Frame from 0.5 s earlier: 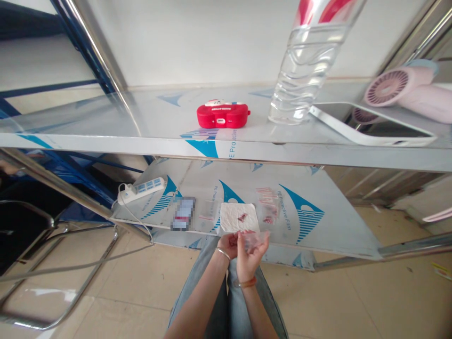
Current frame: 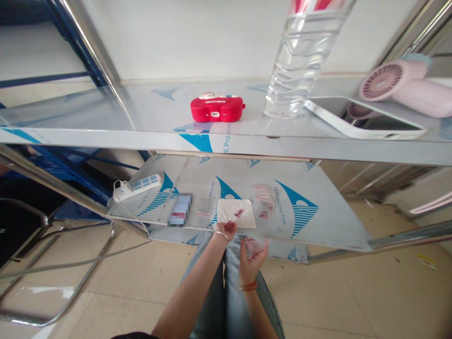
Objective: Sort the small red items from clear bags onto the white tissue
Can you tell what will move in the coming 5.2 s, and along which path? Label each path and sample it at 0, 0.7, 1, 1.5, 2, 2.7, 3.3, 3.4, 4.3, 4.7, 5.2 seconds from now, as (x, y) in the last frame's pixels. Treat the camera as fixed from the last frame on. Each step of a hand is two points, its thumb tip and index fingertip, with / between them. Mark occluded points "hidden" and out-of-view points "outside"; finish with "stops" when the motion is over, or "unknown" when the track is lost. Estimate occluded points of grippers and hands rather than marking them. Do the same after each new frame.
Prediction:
small clear plastic bag: (254, 247) (253, 248) (234, 247) (222, 240) (236, 221) (235, 222) (234, 221) (233, 222) (233, 221) (223, 225) (212, 222)
bunch of small red items: hidden (228, 223) (237, 216) (237, 216) hidden hidden hidden hidden hidden hidden hidden
right hand: (244, 244)/(264, 239) (245, 243)/(256, 238) (241, 243)/(234, 239) (228, 239)/(223, 248) (242, 230)/(238, 240) (238, 231)/(237, 243) (239, 230)/(239, 242) (240, 231)/(240, 243) (235, 232)/(236, 244) (230, 233)/(239, 246) (219, 225)/(221, 239)

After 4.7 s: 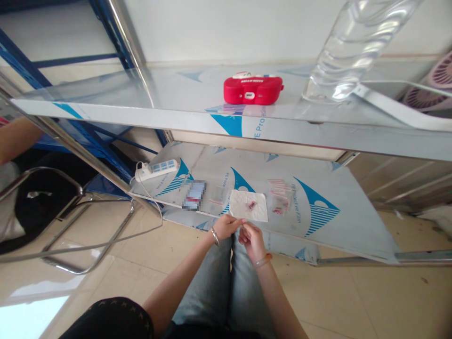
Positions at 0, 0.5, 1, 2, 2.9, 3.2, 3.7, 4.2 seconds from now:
small clear plastic bag: (239, 213) (227, 209) (217, 194) stops
small clear plastic bag: (280, 201) (280, 201) (280, 201) (283, 201) (257, 218) (250, 225) (250, 231) (245, 235)
bunch of small red items: (278, 211) (278, 211) (278, 211) (283, 209) (265, 221) (251, 233) (253, 240) (246, 243)
left hand: (246, 219)/(232, 232) (230, 213)/(219, 225) (215, 198)/(213, 203) (225, 206)/(219, 209) (249, 218)/(249, 219) (248, 217)/(250, 218) (251, 226)/(250, 223) (251, 234)/(242, 233)
right hand: (243, 223)/(250, 235) (231, 214)/(232, 227) (219, 197)/(224, 202) (281, 206)/(287, 206) (258, 220)/(263, 217) (253, 216)/(247, 221) (251, 223)/(248, 223) (243, 228)/(245, 232)

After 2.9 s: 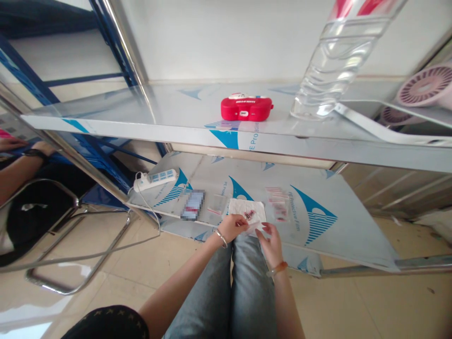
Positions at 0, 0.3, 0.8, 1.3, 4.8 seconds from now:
small clear plastic bag: (256, 227) (248, 234) (249, 241) (244, 244) (260, 243)
bunch of small red items: (263, 230) (250, 243) (252, 249) (245, 252) (241, 224)
left hand: (247, 227)/(248, 228) (247, 225)/(249, 227) (250, 235)/(249, 232) (251, 243)/(242, 242) (237, 213)/(240, 214)
right hand: (257, 229)/(262, 226) (251, 225)/(246, 230) (250, 232)/(248, 232) (242, 237)/(244, 241) (251, 238)/(268, 237)

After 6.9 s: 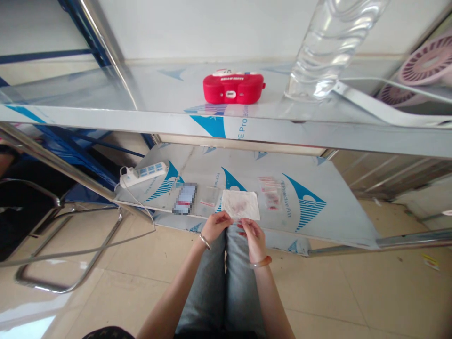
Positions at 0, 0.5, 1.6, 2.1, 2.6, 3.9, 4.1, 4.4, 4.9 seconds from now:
small clear plastic bag: (237, 209) (238, 209) (238, 210) (239, 209) (238, 209) (210, 198) stops
left hand: (236, 221)/(231, 224) (233, 219)/(229, 221) (235, 220)/(235, 223) (236, 221)/(236, 225) (235, 219)/(234, 224) (202, 201)/(198, 195) (208, 197)/(211, 190) (212, 198)/(214, 190) (210, 196)/(208, 187)
right hand: (244, 221)/(242, 222) (246, 221)/(244, 223) (242, 221)/(241, 223) (239, 222)/(237, 223) (242, 221)/(240, 224) (209, 212)/(210, 201) (208, 211)/(209, 199) (208, 210)/(210, 199) (210, 213)/(210, 201)

